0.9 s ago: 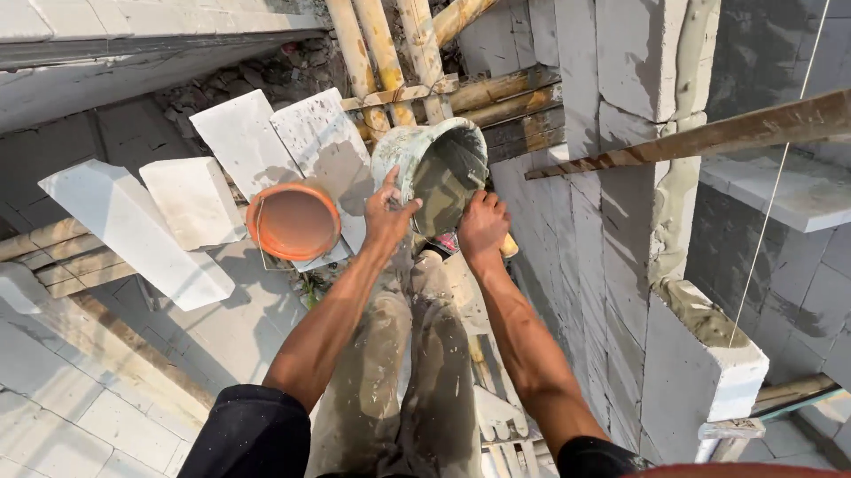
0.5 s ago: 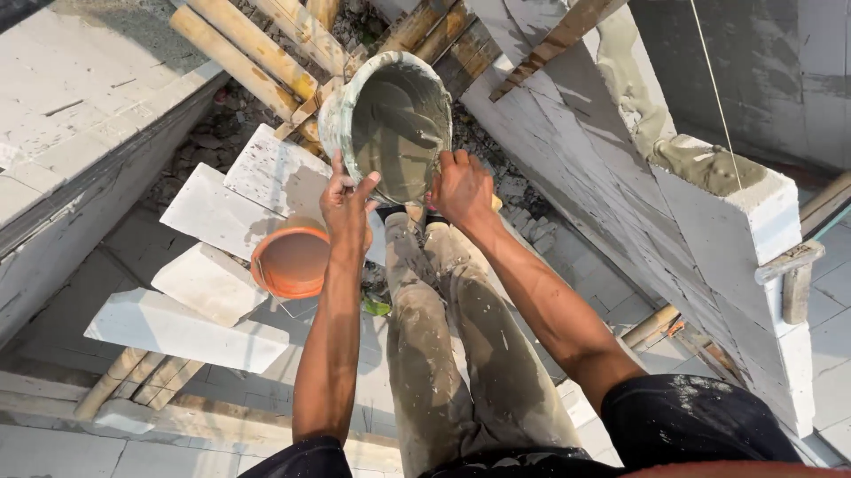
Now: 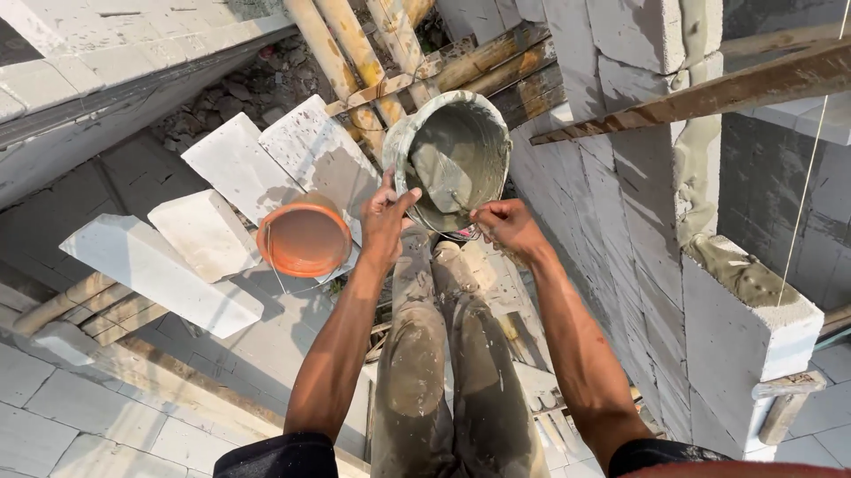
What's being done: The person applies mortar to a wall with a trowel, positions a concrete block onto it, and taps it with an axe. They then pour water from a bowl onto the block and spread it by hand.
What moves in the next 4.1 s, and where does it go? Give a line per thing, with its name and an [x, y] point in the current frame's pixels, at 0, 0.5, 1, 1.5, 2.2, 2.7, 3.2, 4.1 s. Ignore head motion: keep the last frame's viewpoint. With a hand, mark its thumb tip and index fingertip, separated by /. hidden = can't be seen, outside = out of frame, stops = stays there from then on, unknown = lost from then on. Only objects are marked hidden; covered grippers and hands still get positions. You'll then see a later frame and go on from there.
grey mortar bucket: [449, 162] [435, 157] [410, 184] [382, 124] stops
trowel with yellow wooden handle: [468, 210] [665, 3] [480, 199] [396, 109] [396, 109] [396, 109] [396, 109] hidden
orange plastic water bowl: [304, 239] [304, 239] [304, 239] [304, 239] [312, 315] [316, 314] [319, 313] [380, 237]
white concrete block with wet stain: [323, 157] [323, 157] [323, 157] [323, 157] [323, 157] [323, 157] [323, 157] [421, 196]
left hand: [418, 197]/[395, 215] [405, 196]/[388, 213] [388, 214]/[381, 220] [365, 178]/[368, 169] [333, 277]/[301, 292] unknown
right hand: [477, 215]/[475, 225] [630, 31]/[654, 18] [449, 226]/[456, 218] [523, 352]/[529, 335] [522, 319]/[524, 313] [433, 252]/[432, 245] [354, 230]/[348, 200] [361, 205]/[366, 179]

